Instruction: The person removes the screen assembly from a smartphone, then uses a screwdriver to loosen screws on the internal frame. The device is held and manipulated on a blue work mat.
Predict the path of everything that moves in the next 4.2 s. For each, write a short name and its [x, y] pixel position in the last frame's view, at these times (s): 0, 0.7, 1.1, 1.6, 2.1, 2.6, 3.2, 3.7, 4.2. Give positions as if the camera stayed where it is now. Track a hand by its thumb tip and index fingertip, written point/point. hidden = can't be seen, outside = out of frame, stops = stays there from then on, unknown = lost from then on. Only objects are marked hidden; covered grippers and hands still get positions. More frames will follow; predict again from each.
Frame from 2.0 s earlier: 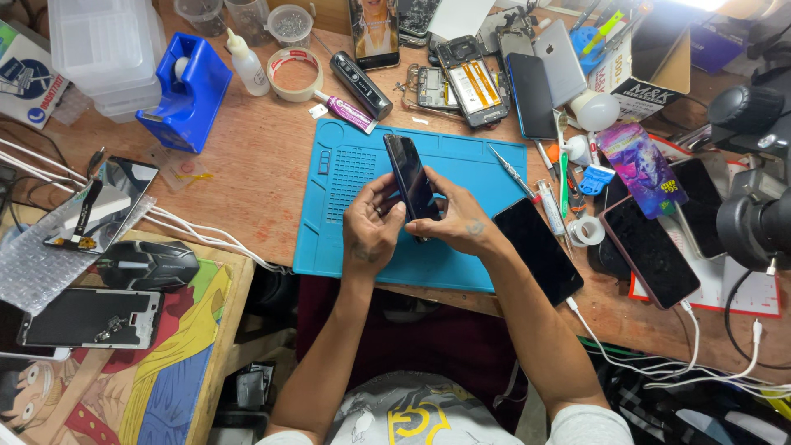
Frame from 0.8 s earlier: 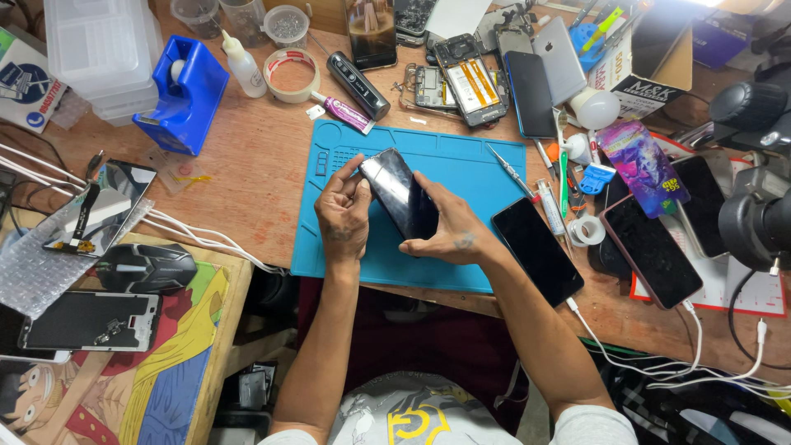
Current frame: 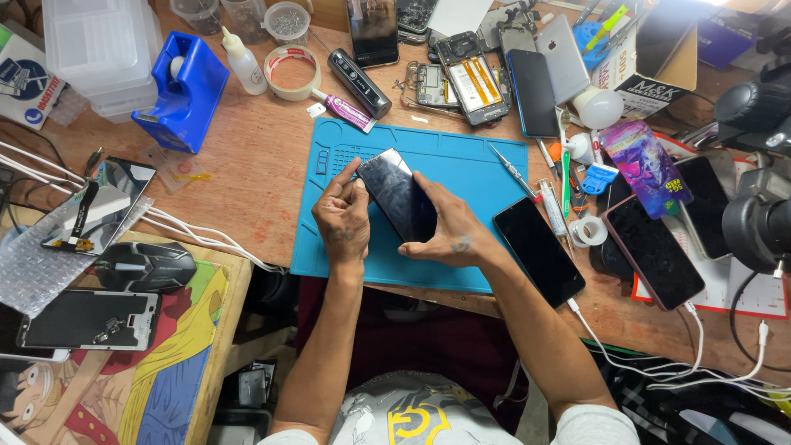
black smartphone body with screen: [398, 197] [402, 199] [409, 202] [415, 207] [419, 217] [420, 222] [418, 226] stops
left hand: [362, 183]/[360, 162] [356, 187]/[360, 176] [358, 194]/[365, 187] [361, 202]/[365, 194] [377, 218]/[380, 199] [374, 221]/[380, 209] [371, 212]/[376, 217] [368, 215]/[378, 201] [365, 214]/[377, 211]
right hand: [401, 256]/[417, 172] [422, 255]/[416, 165] [435, 255]/[419, 168] [442, 257]/[420, 172] [453, 259]/[416, 183] [455, 260]/[411, 190] [454, 262]/[405, 194] stops

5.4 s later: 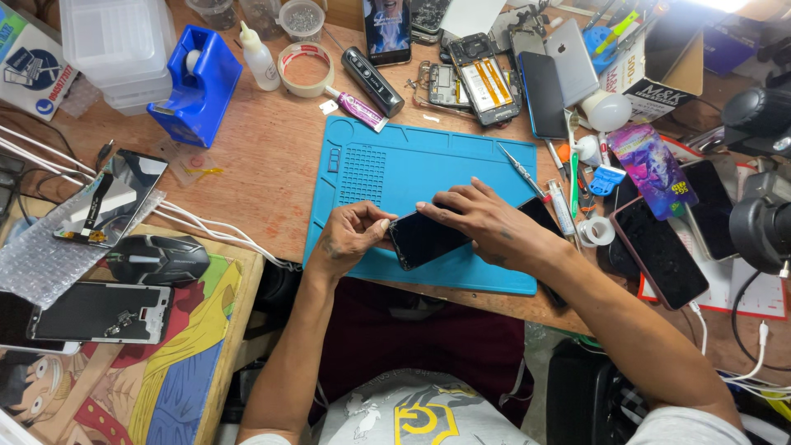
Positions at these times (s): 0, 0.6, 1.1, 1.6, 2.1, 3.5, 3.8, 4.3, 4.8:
black smartphone body with screen: [435, 235] [435, 236] [429, 221] [425, 219] [420, 224] [424, 206] [429, 201] [431, 200] [441, 195]
dark blue phone back cover: hidden hidden hidden hidden hidden [397, 217] [397, 215] [388, 213] [365, 203]
left hand: [387, 222]/[396, 222] [392, 224]/[403, 215] [378, 210]/[394, 185] [374, 211]/[389, 186] [372, 207]/[387, 188] [402, 235]/[378, 170] [399, 232]/[376, 173] [387, 209]/[387, 188] [361, 197]/[353, 173]
right hand: [483, 235]/[416, 203] [477, 231]/[419, 201] [458, 264]/[440, 191] [447, 264]/[440, 194] [438, 273]/[427, 204] [440, 233]/[416, 193] [439, 221]/[425, 196] [439, 219]/[424, 191] [449, 200]/[440, 190]

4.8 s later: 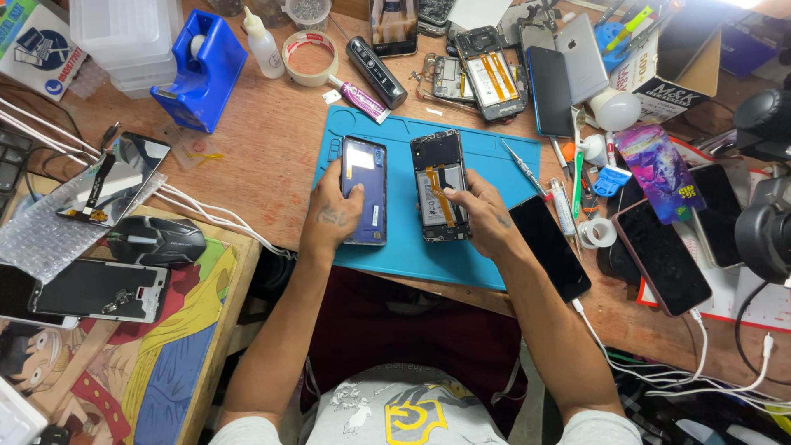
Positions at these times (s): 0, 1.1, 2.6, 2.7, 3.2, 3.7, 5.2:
black smartphone body with screen: [441, 187] [435, 187] [432, 186] [431, 187] [432, 189] [429, 189] [428, 200]
silver precision screwdriver with red cap: [524, 168] [524, 168] [524, 168] [524, 168] [524, 168] [524, 168] [496, 131]
left hand: [360, 186]/[353, 161] [359, 181]/[337, 155] [419, 238]/[417, 224] [419, 239]/[417, 223] [420, 240]/[416, 225] [418, 241]/[416, 225] [423, 253]/[411, 235]
right hand: [448, 192]/[441, 182] [445, 188]/[443, 170] [446, 188]/[448, 169] [443, 187]/[449, 168] [446, 187]/[456, 168] [441, 187]/[451, 168] [492, 137]/[505, 130]

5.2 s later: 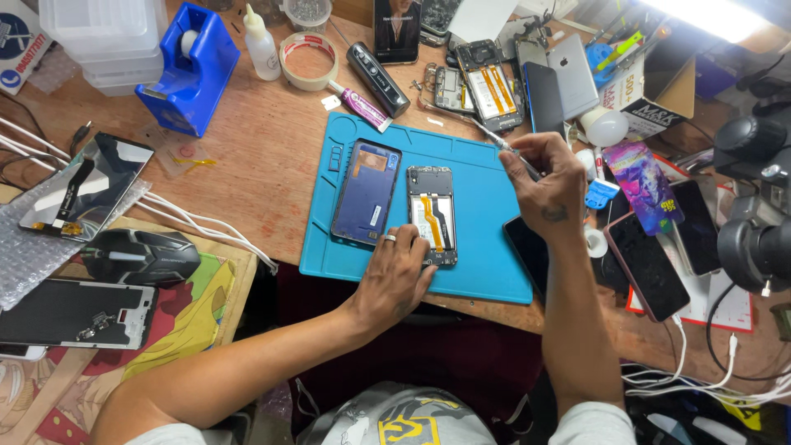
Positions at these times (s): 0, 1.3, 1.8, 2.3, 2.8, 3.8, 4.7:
silver precision screwdriver with red cap: [509, 151] [484, 178] [482, 178] [473, 181] stops
right hand: [506, 157]/[517, 150] [472, 178]/[498, 146] [469, 178]/[493, 145] [451, 182]/[473, 148] [451, 182]/[467, 145] [465, 179]/[480, 156] [469, 180]/[483, 151]

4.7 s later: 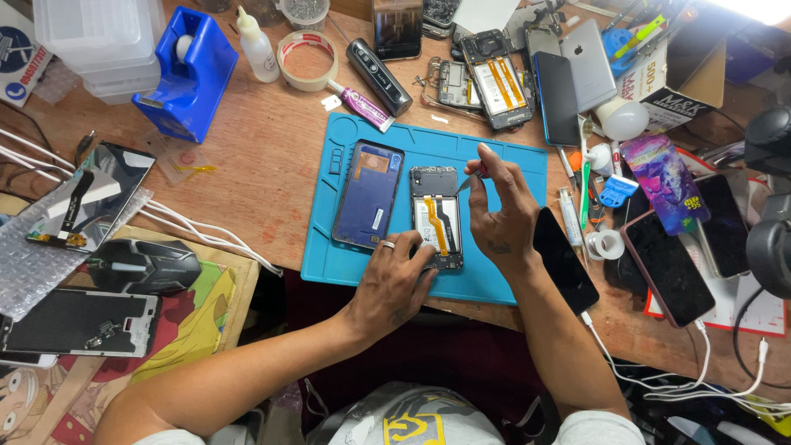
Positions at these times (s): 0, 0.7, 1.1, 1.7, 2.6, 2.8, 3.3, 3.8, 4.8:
left hand: [432, 273]/[430, 251] [432, 272]/[430, 250] [432, 270]/[429, 248] [432, 270]/[429, 248] [432, 268]/[430, 246] [432, 268]/[430, 246] [432, 267]/[430, 246] [434, 249]/[423, 230] [392, 197]/[384, 204]
right hand: [467, 178]/[480, 148] [469, 175]/[483, 146] [469, 176]/[481, 146] [462, 179]/[474, 153] [472, 170]/[485, 141] [464, 176]/[478, 149] [469, 173]/[484, 145] [479, 176]/[501, 145] [473, 181]/[494, 155]

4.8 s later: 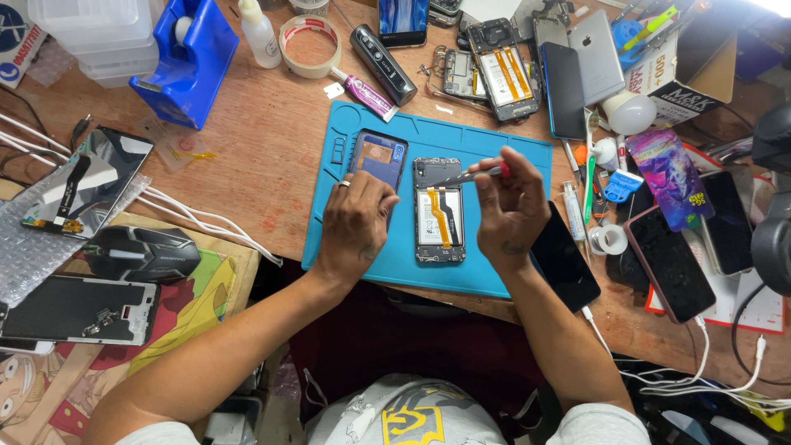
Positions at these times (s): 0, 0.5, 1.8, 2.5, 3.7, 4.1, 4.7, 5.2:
silver precision screwdriver with red cap: [470, 177] [465, 172] [446, 175] [452, 172] stops
left hand: [396, 194]/[388, 201] [390, 202]/[394, 197] [423, 255]/[424, 245] [431, 266]/[427, 246] [433, 263]/[427, 247] [419, 232]/[414, 223] [404, 211]/[400, 205] [404, 211]/[400, 207]
right hand: [479, 179]/[501, 152] [468, 172]/[482, 148] [441, 184]/[449, 150] [451, 174]/[464, 144] stops

